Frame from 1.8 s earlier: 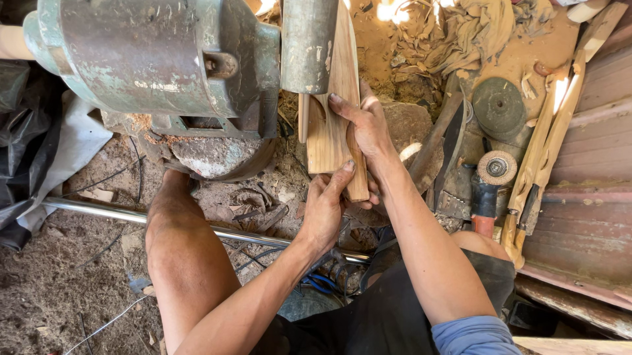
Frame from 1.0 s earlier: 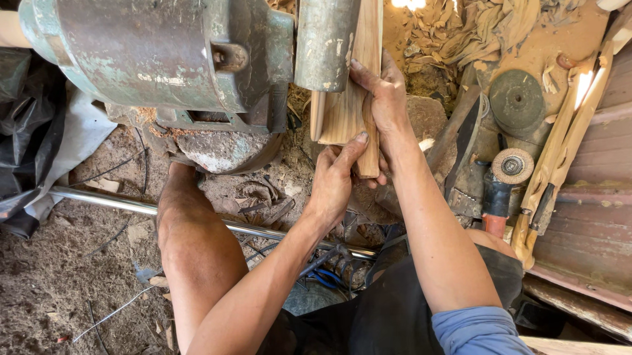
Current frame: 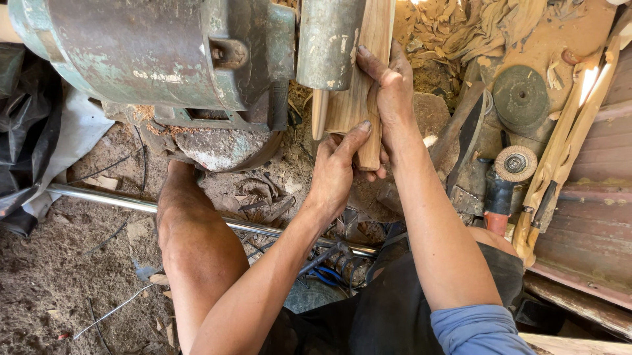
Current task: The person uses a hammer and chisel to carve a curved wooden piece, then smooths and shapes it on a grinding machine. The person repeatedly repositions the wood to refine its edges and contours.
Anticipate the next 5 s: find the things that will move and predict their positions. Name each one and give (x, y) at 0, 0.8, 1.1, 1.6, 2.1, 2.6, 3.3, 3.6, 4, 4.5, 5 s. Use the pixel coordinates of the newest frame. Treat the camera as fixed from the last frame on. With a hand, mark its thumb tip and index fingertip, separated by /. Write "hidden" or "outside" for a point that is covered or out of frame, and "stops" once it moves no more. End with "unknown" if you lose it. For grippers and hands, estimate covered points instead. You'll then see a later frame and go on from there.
curved carved wooden sheath: (374, 39) (378, 60) (384, 61) (370, 51) (373, 39) (374, 34) (366, 56) (361, 68) (357, 78) (355, 88) (387, 132)
left hand: (363, 125)/(380, 143) (374, 169)/(361, 178) (375, 169)/(358, 169) (366, 145)/(381, 164) (366, 126)/(382, 143) (366, 122)/(382, 139) (364, 143)/(384, 161) (363, 156)/(383, 170) (363, 168)/(382, 178) (361, 176)/(380, 187) (393, 227)/(408, 238)
right hand: (363, 54)/(369, 36) (394, 81)/(367, 90) (400, 79)/(365, 85) (362, 74)/(365, 54) (366, 60)/(373, 44) (365, 55)/(367, 42) (356, 75)/(361, 58) (352, 89)/(358, 71) (349, 100)/(353, 79) (348, 107)/(353, 85) (412, 117)/(416, 88)

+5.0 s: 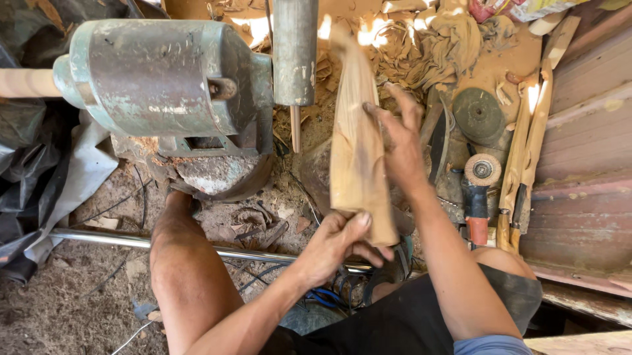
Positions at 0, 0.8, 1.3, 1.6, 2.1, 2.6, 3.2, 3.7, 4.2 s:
curved carved wooden sheath: (357, 136) (449, 110) (398, 246) (350, 204) (287, 196) (255, 191) (253, 186) (251, 189) (263, 184)
left hand: (369, 211)/(385, 222) (374, 237)/(374, 210) (285, 172)/(288, 174) (343, 203)/(339, 195) (287, 192)/(275, 178) (261, 177)/(246, 176) (259, 171)/(245, 165) (259, 171)/(247, 169) (267, 167)/(257, 168)
right hand: (378, 125)/(377, 100) (444, 100)/(406, 71) (386, 232)/(367, 200) (352, 214)/(351, 194) (358, 161)/(353, 142) (334, 156)/(331, 140) (332, 153)/(329, 141) (331, 153)/(327, 142) (336, 146)/(334, 136)

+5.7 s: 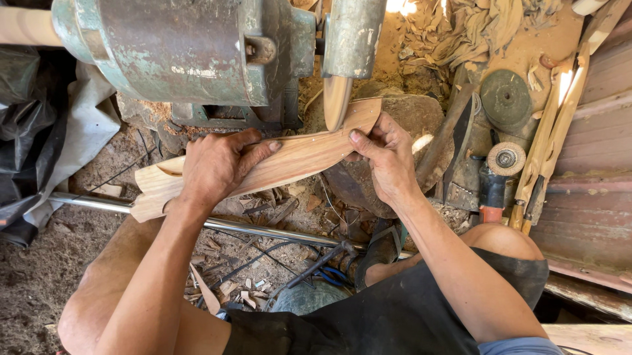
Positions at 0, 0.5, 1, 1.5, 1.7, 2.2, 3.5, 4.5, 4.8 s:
curved carved wooden sheath: (271, 164) (268, 165) (264, 165) (259, 165) (255, 173) (259, 166) (255, 164) (260, 161) (255, 159)
left hand: (275, 148)/(260, 143) (274, 149)/(258, 142) (272, 148)/(255, 141) (271, 150)/(254, 143) (275, 157)/(258, 149) (302, 153)/(278, 140) (304, 160)/(269, 151) (299, 148)/(277, 135) (298, 147)/(275, 131)
right hand: (355, 135)/(353, 126) (352, 136)/(350, 126) (351, 137)/(349, 124) (350, 142)/(347, 131) (363, 146)/(360, 131) (367, 134)/(365, 118) (364, 144)/(362, 127) (361, 131)/(359, 119) (360, 132)/(357, 118)

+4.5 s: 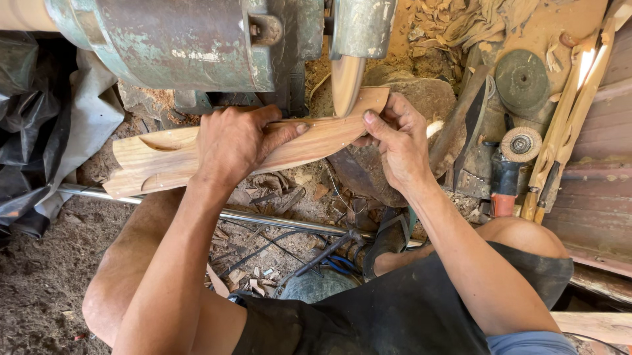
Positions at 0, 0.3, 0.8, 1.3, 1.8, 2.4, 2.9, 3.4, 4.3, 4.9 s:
curved carved wooden sheath: (263, 148) (257, 146) (253, 144) (254, 142) (252, 140) (250, 140) (268, 165) (272, 167) (254, 150) (228, 163)
left hand: (303, 134)/(280, 121) (302, 133)/(277, 117) (301, 130)/(276, 115) (301, 131)/(276, 114) (300, 127)/(275, 111) (299, 129)/(275, 111) (305, 145)/(281, 138) (309, 147)/(282, 146) (302, 136)/(278, 122) (295, 159)/(263, 141)
right hand: (367, 115)/(365, 102) (366, 115)/(364, 101) (365, 117)/(363, 101) (365, 118)/(363, 99) (364, 117)/(363, 102) (365, 118)/(362, 102) (368, 119)/(364, 107) (369, 119)/(363, 107) (366, 119)/(363, 104) (369, 140)/(369, 121)

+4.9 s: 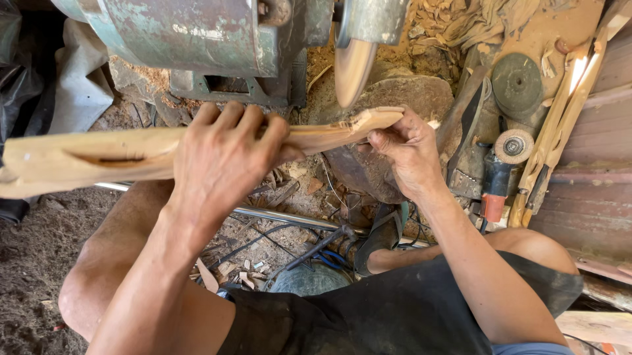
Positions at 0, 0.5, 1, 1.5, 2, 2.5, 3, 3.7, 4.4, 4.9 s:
curved carved wooden sheath: (227, 150) (133, 145) (415, 32) (485, 31) (516, 78) (446, 28) (410, 18) (397, 22) stops
left hand: (297, 150)/(265, 129) (247, 194)/(250, 184) (390, 224)/(424, 227) (377, 203)/(387, 194) (371, 222)/(361, 207) (353, 155)/(350, 152) (347, 129)/(345, 133) (344, 120)/(347, 123) stops
right hand: (371, 135)/(372, 116) (375, 199)/(355, 182) (411, 231)/(401, 145) (417, 163)/(441, 112) (435, 171)/(426, 138) (411, 89)/(426, 49) (394, 64)/(402, 34) (384, 61)/(391, 34) (376, 57)/(383, 30) (376, 55)/(381, 29)

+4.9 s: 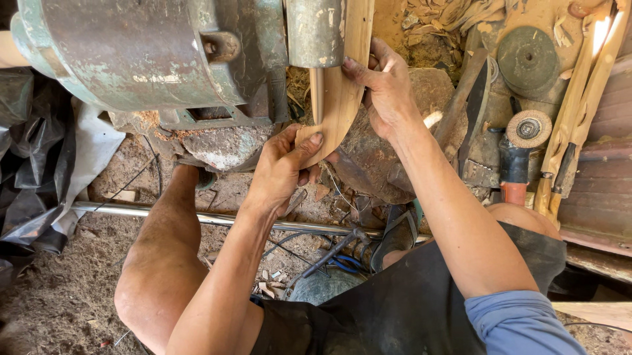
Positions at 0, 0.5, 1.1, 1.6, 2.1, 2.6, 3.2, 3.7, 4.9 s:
curved carved wooden sheath: (355, 32) (356, 32) (383, 46) (396, 27) (373, 20) (369, 22) (369, 24) (379, 35) (354, 24)
left hand: (319, 134)/(323, 139) (317, 141)/(322, 144) (316, 175)/(312, 172) (324, 148)/(321, 144) (321, 130)/(323, 130) (320, 127)/(322, 130) (319, 132)/(322, 131) (324, 161)/(320, 159) (317, 131)/(322, 133)
right hand: (347, 65)/(351, 37) (345, 77)/(353, 50) (364, 100)/(355, 88) (377, 88)/(386, 52) (362, 68)/(377, 28) (363, 65)/(378, 29) (359, 70)/(367, 39) (368, 86)/(359, 73) (344, 66)/(350, 42)

